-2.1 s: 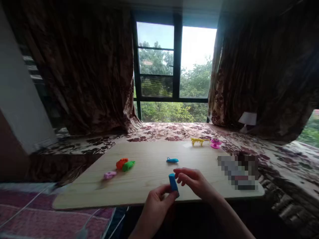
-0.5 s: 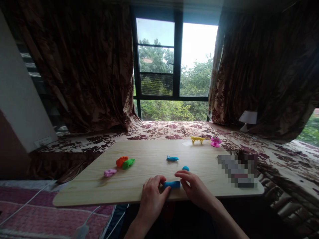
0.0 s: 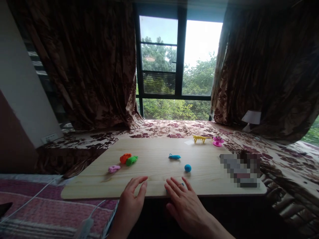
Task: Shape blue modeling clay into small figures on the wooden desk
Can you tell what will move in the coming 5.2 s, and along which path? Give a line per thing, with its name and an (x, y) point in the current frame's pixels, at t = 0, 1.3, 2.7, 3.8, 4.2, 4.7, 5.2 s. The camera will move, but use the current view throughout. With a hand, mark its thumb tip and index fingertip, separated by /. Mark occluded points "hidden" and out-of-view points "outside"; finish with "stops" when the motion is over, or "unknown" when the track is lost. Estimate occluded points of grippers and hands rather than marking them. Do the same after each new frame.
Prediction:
left hand: (146, 183)/(148, 178) (149, 182)/(151, 177) (170, 180)/(170, 171) (171, 180)/(174, 172) (173, 184)/(175, 175) (173, 183)/(177, 179) (173, 183)/(176, 180)
right hand: (167, 203)/(163, 183) (164, 173)/(164, 165) (173, 182)/(170, 172) (185, 188)/(168, 170) (185, 189)/(168, 171) (183, 188)/(166, 173) (184, 186)/(168, 169)

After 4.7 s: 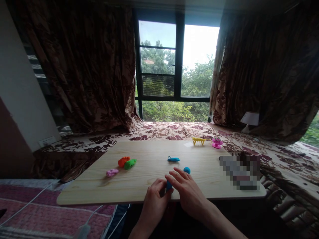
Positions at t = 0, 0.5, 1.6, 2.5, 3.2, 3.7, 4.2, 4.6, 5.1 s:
blue clay cylinder: (169, 186) (169, 186) (169, 186) (169, 186) (170, 186) (170, 185) (174, 192) (175, 196) (174, 198)
left hand: (172, 187)/(176, 183) (172, 187)/(176, 184) (173, 187)/(173, 187) (174, 188)/(174, 184) (172, 190)/(174, 189) (174, 191)/(175, 188) (175, 195)/(179, 185) (173, 192)/(181, 193) (168, 192)/(183, 198)
right hand: (182, 192)/(165, 177) (184, 190)/(168, 173) (172, 185)/(167, 176) (171, 186)/(166, 180) (170, 190)/(166, 181) (171, 190)/(168, 181) (177, 180)/(169, 179) (176, 180)/(168, 185) (176, 180)/(167, 186)

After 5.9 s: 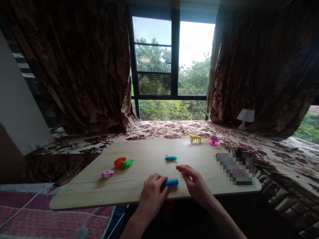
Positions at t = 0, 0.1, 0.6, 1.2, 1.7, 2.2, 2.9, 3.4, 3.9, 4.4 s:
blue clay cylinder: (169, 183) (169, 182) (166, 178) (164, 174) (163, 175) (163, 187) (171, 179) (166, 184) stops
left hand: (168, 186)/(171, 177) (167, 187)/(167, 173) (143, 185)/(143, 175) (142, 184)/(141, 176) (141, 185)/(141, 176) (150, 182)/(151, 172) (168, 185)/(169, 174) (169, 187)/(172, 181) (170, 188)/(173, 186) (171, 188)/(174, 182)
right hand: (183, 173)/(175, 168) (177, 174)/(168, 166) (160, 188)/(160, 172) (160, 177)/(161, 166) (159, 179)/(160, 167) (169, 199)/(161, 180) (179, 182)/(174, 169) (181, 187)/(162, 176) (179, 187)/(162, 175) (180, 190)/(165, 174)

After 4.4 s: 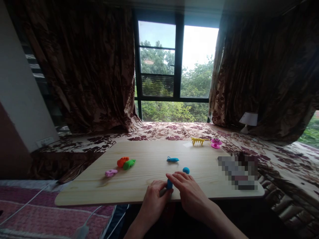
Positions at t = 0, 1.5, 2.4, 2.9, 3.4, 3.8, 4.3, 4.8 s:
blue clay cylinder: (169, 185) (161, 177) (161, 177) (165, 179) (171, 193) (173, 196) (166, 181) (161, 169)
left hand: (173, 189)/(176, 183) (162, 183)/(162, 177) (159, 182)/(159, 174) (167, 183)/(165, 175) (174, 198)/(174, 187) (175, 201)/(177, 189) (168, 185)/(168, 180) (163, 171)/(163, 168)
right hand: (182, 192)/(167, 174) (180, 186)/(175, 176) (178, 190)/(172, 187) (179, 182)/(173, 178) (179, 186)/(174, 185) (179, 187)/(174, 188) (183, 183)/(175, 179) (188, 184)/(184, 183)

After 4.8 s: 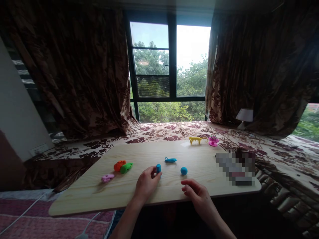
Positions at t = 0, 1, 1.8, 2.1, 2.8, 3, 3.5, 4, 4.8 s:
elongated blue clay lump: (170, 160) (169, 157) (164, 196) (160, 199) (137, 192) (150, 196) (154, 198) (154, 199) (141, 176)
left hand: (160, 172)/(160, 170) (149, 184)/(149, 177) (168, 196)/(165, 189) (168, 195)/(166, 195) (146, 187)/(144, 183) (160, 192)/(159, 188) (165, 194)/(164, 190) (166, 196)/(165, 196) (142, 175)/(143, 165)
right hand: (185, 184)/(182, 184) (169, 158)/(170, 158) (170, 199)/(166, 194) (168, 202)/(166, 199) (191, 178)/(190, 175) (172, 184)/(172, 180) (168, 188)/(168, 186) (169, 193)/(166, 193) (183, 185)/(182, 178)

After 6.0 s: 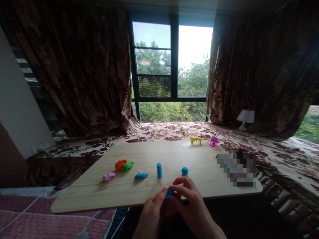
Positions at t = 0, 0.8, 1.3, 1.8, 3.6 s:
left hand: (169, 187)/(176, 188) (152, 186)/(170, 177) (144, 190)/(158, 174) (147, 187)/(158, 172) (153, 188)/(169, 177)
right hand: (176, 198)/(169, 190) (154, 219)/(156, 188) (139, 238)/(140, 204) outside/(135, 207) (149, 204)/(148, 179)

